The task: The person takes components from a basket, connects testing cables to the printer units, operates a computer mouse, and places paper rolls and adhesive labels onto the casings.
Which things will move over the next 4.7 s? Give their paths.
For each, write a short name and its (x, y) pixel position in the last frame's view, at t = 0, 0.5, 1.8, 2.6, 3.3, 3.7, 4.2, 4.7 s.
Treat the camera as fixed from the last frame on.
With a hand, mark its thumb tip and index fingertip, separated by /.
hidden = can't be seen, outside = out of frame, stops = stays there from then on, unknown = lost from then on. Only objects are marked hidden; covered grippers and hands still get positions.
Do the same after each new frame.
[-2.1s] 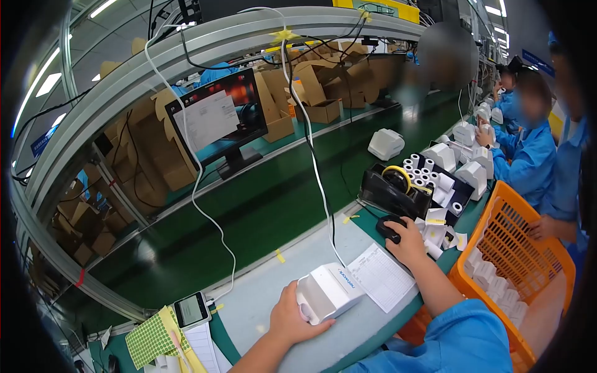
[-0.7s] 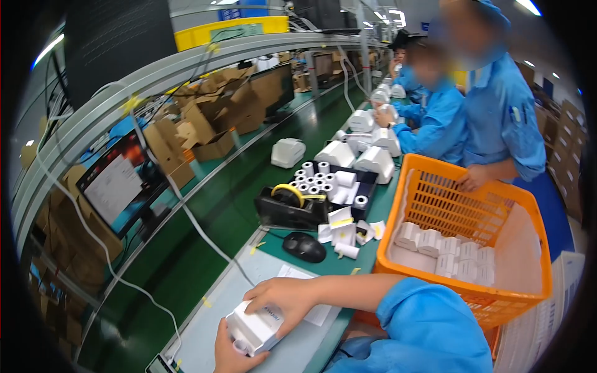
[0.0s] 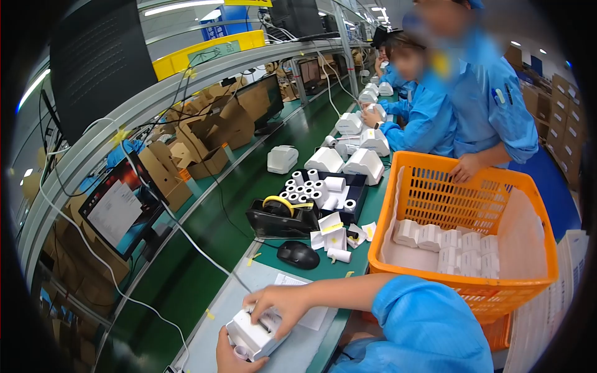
left hand: (262, 360)/(226, 326) (264, 359)/(214, 326) (234, 328)/(239, 320) (262, 340)/(246, 323) (258, 337)/(244, 322) (263, 334)/(246, 313) (253, 323)/(221, 303) (240, 327)/(218, 312)
right hand: (284, 333)/(257, 322) (284, 326)/(254, 311) (258, 323)/(244, 314) (270, 322)/(252, 316) (280, 349)/(247, 313) (279, 351)/(249, 315) (277, 350)/(259, 322) (278, 272)/(272, 254)

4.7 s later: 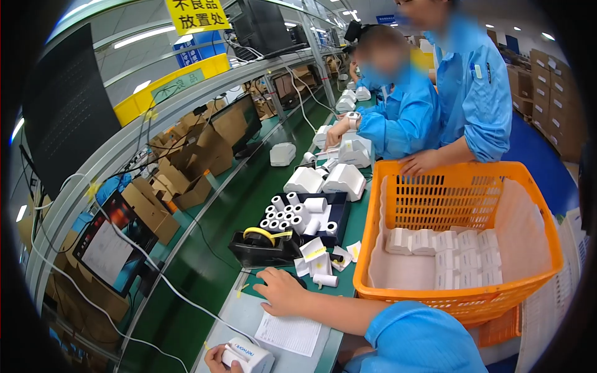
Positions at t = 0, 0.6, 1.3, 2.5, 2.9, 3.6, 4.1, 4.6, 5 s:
black computer mouse: (290, 282) (278, 280) (282, 277) stops
left hand: (235, 359)/(213, 346) (235, 359)/(225, 349) (241, 359)/(232, 351) stops
right hand: (265, 303)/(256, 288) (281, 292)/(268, 284) (280, 295)/(269, 283) stops

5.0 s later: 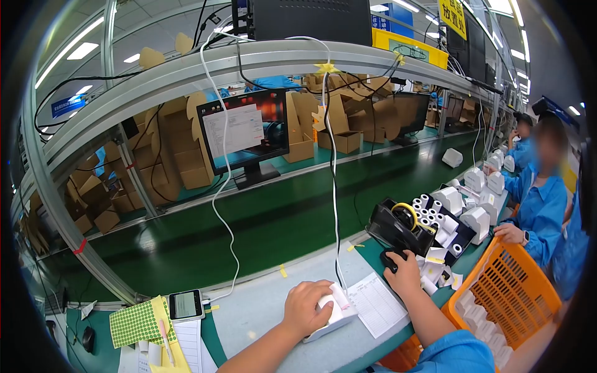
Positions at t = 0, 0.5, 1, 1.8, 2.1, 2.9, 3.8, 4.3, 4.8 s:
white mini thermal printer: (331, 311) (332, 312) (338, 305) (338, 299) (341, 294) (341, 290) (339, 299) (336, 306) (335, 304)
left hand: (330, 304)/(329, 293) (330, 304)/(328, 293) (328, 301)/(326, 290) (338, 308)/(329, 277) (344, 313)/(331, 277) (339, 312)/(329, 279) (339, 310)/(331, 282) (346, 309)/(335, 286) (348, 310)/(336, 287)

